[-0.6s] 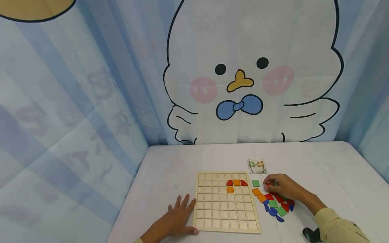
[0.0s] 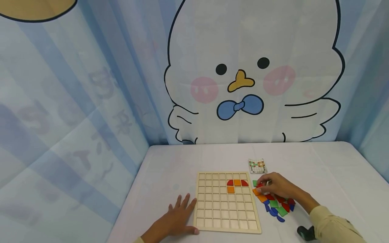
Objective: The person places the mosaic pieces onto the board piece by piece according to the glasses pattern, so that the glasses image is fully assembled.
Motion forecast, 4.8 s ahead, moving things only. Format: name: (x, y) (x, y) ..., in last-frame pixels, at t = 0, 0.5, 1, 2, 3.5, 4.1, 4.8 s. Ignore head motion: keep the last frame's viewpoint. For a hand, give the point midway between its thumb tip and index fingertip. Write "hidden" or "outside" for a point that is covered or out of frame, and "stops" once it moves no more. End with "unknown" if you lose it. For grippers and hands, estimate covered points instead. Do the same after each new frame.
red quarter-circle tile: (260, 186) (253, 187) (246, 187) (234, 197) stops
right hand: (256, 187) (252, 187) (246, 188) (235, 196) stops

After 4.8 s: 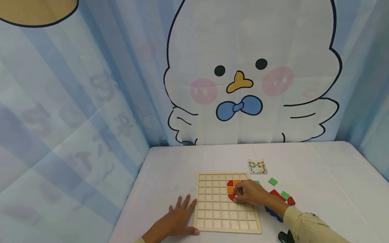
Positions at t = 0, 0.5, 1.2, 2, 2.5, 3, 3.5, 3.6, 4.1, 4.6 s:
orange square tile: hidden hidden (256, 192) (256, 191) (257, 191) (257, 189) (252, 188) (252, 189) (249, 191) (246, 193)
right hand: (234, 197) (243, 186) (256, 190) (255, 191) (255, 191) (253, 190) (250, 189) (249, 189) (247, 190) (245, 191)

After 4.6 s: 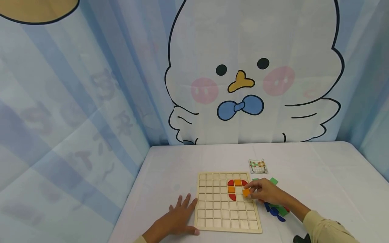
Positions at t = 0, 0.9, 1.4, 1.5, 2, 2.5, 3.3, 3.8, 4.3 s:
orange square tile: (246, 192) (241, 197) stops
right hand: (245, 191) (242, 195) (241, 196) (240, 196) (240, 196) (240, 196) (252, 185) (267, 189) (273, 191)

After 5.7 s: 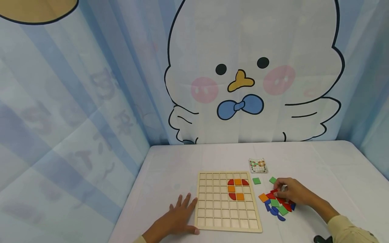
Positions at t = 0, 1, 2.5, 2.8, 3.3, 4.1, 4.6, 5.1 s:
red quarter-circle tile: (275, 191) (262, 187) (247, 196) stops
right hand: (273, 193) (260, 187) (246, 195) (246, 195) (249, 190) (260, 196) stops

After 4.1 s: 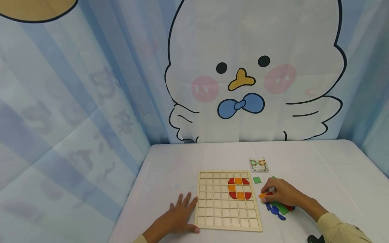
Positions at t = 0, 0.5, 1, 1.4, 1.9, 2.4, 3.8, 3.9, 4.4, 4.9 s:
orange square tile: (263, 196) (262, 196) (262, 194) (261, 194) (261, 194) (261, 194) (249, 184) (248, 185) stops
right hand: (260, 195) (259, 194) (259, 194) (258, 194) (259, 194) (258, 195) (248, 184) (248, 184) (247, 186) (246, 188)

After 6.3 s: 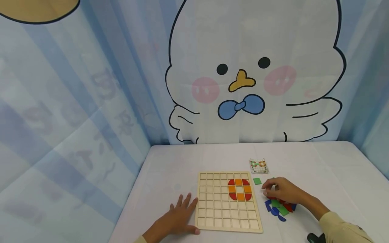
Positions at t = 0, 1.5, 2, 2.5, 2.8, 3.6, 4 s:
small blue tile: (268, 202) (264, 198) (265, 198) (264, 193) (260, 192) (259, 193) (258, 194)
right hand: (262, 191) (262, 200) (262, 200) (260, 194) (257, 192) (254, 193) (254, 196)

